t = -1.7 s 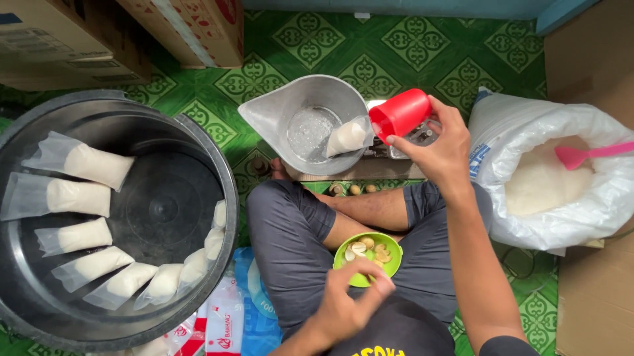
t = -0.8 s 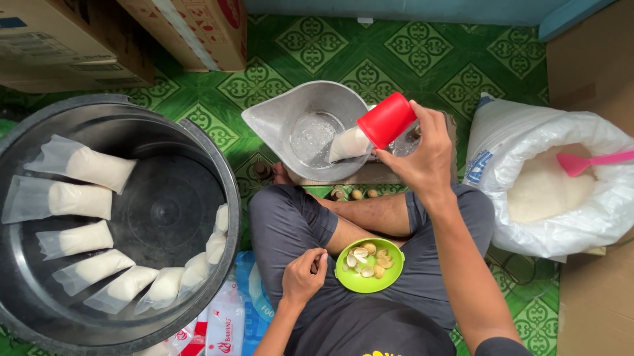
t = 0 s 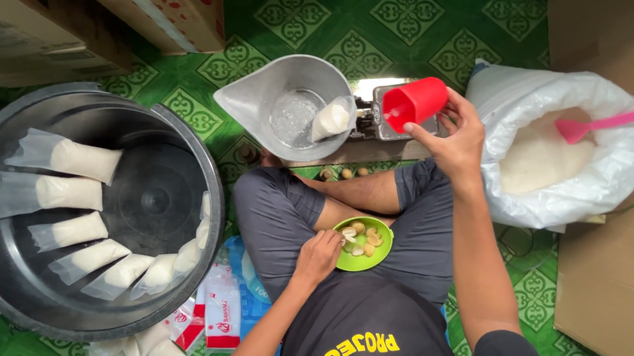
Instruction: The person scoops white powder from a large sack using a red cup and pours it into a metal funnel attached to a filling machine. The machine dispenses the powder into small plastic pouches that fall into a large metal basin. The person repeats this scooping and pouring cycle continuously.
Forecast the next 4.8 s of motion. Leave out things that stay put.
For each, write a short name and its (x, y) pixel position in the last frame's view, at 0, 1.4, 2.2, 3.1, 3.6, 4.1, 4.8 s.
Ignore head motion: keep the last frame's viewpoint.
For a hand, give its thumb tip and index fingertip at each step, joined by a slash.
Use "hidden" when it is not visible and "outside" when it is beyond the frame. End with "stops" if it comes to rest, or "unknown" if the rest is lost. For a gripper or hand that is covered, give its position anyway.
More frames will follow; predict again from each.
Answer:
red plastic cup: (414, 104) (577, 147) (527, 152) (569, 156) (544, 139) (457, 108) (371, 95)
left hand: (341, 241)/(339, 241) (352, 236)/(354, 230) (341, 238)/(340, 246) (343, 235)/(342, 236) (349, 242)/(345, 241) (351, 246)/(347, 242) (353, 249)/(349, 242)
right hand: (403, 129)/(446, 89) (554, 159)/(605, 149) (509, 158)/(543, 152) (572, 162)/(580, 157) (547, 148)/(559, 135) (458, 122)/(479, 96) (362, 120)/(396, 72)

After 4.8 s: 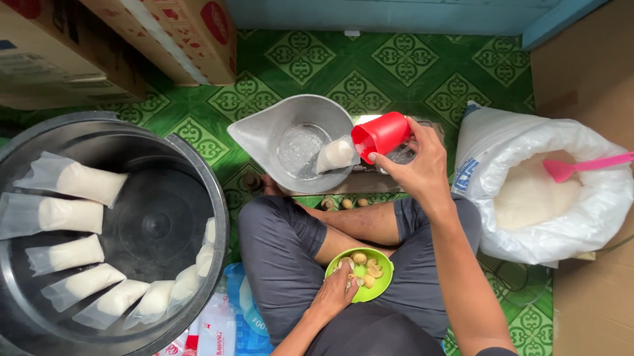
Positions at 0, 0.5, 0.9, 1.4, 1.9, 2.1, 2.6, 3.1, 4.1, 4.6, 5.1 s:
red plastic cup: (380, 135) (373, 135) (371, 134) (366, 133) (371, 132) (383, 136) (470, 156) (556, 192) (527, 188) (560, 192) (553, 184)
partly peeled fruit: (351, 274) (351, 274) (351, 271) (350, 273) (347, 268) (348, 270) (349, 273) (336, 267) (336, 273) stops
left hand: (356, 280)/(351, 272) (352, 274)/(354, 274) (352, 271)/(356, 269) (354, 272)/(356, 267) (343, 269)/(348, 274) (346, 270)/(348, 273) (351, 277)/(349, 272) (333, 270)/(338, 267) (338, 277)/(336, 278) (335, 278)/(332, 276) (336, 278)/(337, 273)
right hand: (372, 158)/(404, 116) (363, 160)/(397, 114) (361, 162)/(394, 115) (361, 162)/(389, 114) (361, 161)/(396, 113) (376, 158)/(407, 118) (466, 174)/(495, 149) (538, 199)/(582, 196) (511, 194)/(543, 186) (562, 199)/(571, 195) (559, 192)/(564, 185)

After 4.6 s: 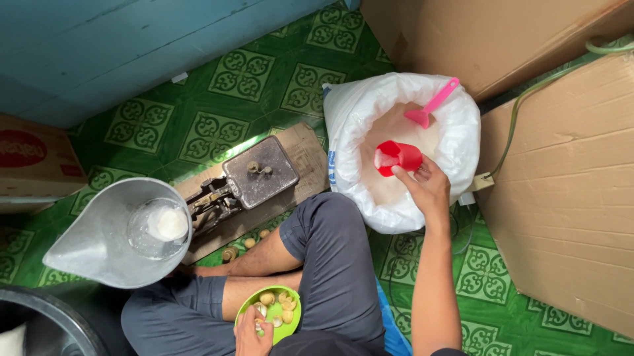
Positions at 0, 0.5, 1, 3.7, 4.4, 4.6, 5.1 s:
red plastic cup: (397, 158) (374, 161) (291, 177) (223, 190) (404, 163) (380, 170) (381, 172)
partly peeled fruit: (259, 322) (264, 320) (262, 323) outside hidden hidden hidden
left hand: (264, 323)/(260, 323) (266, 323)/(265, 317) (264, 327)/(264, 318) outside (263, 324)/(262, 315) (264, 322)/(260, 312) (250, 326)/(248, 321)
right hand: (395, 168)/(415, 153) (374, 172)/(391, 154) (289, 191)/(311, 161) (227, 213)/(245, 169) (390, 182)/(426, 156) (370, 186)/(405, 154) (263, 228)/(276, 221)

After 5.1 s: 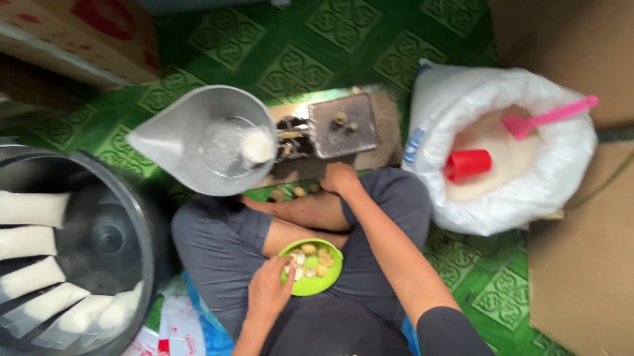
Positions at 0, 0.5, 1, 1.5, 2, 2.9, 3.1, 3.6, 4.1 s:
left hand: (293, 266)/(290, 261) (268, 264)/(271, 255) (264, 266)/(268, 257) (270, 273)/(268, 256) (278, 275)/(275, 257) (278, 283)/(274, 265) (277, 284)/(273, 267) (277, 283)/(272, 265) (277, 268)/(275, 254)
right hand: (320, 180)/(331, 178) (312, 191)/(324, 193) (308, 185)/(306, 195) (323, 229)/(324, 229) (315, 226)/(317, 229) (314, 222)/(313, 222) (315, 222)/(314, 222) (316, 224)/(316, 221) (315, 229)/(315, 223)

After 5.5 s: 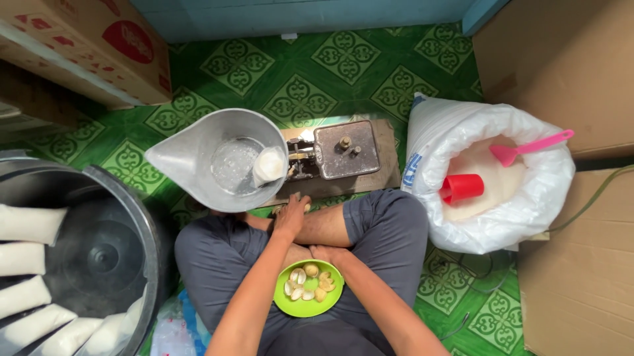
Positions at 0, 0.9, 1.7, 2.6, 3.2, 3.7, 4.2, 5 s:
red plastic cup: (463, 188) (463, 188) (463, 188) (473, 174) (512, 184) (485, 188) (379, 170) (290, 146)
small round tan fruit: hidden (324, 242) (310, 280) (308, 288) (304, 288) (302, 285) (301, 293) (300, 297)
left hand: (300, 214)/(308, 201) (329, 252)/(324, 234) (319, 283)/(318, 275) (319, 284)/(317, 285) (315, 284)/(312, 286) (311, 286)/(310, 278) (308, 293)/(305, 290) (306, 299)/(298, 292)
right hand: (308, 246)/(311, 245) (312, 248)/(326, 247) (420, 208)/(419, 199) (461, 185)/(497, 167) (517, 191)/(533, 188) (498, 199)/(506, 193) (388, 182)/(405, 158) (284, 172)/(309, 127)

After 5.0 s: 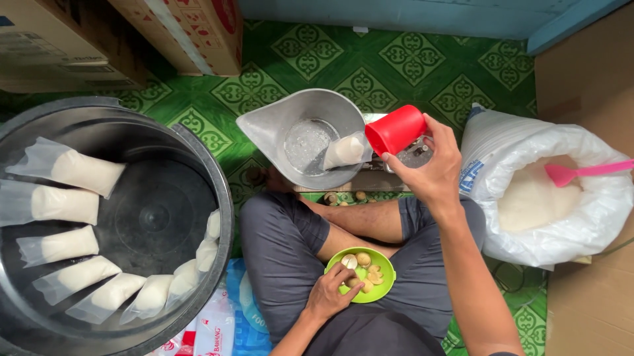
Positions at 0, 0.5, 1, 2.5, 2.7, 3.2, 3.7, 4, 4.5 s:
red plastic cup: (395, 131) (386, 133) (382, 132) (381, 131) (381, 131) (387, 130) (434, 146) (520, 165) (562, 194)
left hand: (363, 284)/(354, 277) (362, 283)/(350, 280) (361, 284)/(352, 279) (359, 283)/(347, 286) (359, 283)/(345, 287) (362, 286)/(353, 278) (363, 287)/(353, 281) (363, 285)/(355, 280) (359, 279)/(352, 273)
right hand: (386, 155)/(421, 115) (378, 157)/(413, 117) (373, 160)/(409, 121) (373, 158)/(408, 120) (374, 158)/(409, 120) (378, 155)/(413, 121) (436, 165)/(456, 143) (518, 184)/(542, 170) (537, 209)/(584, 193)

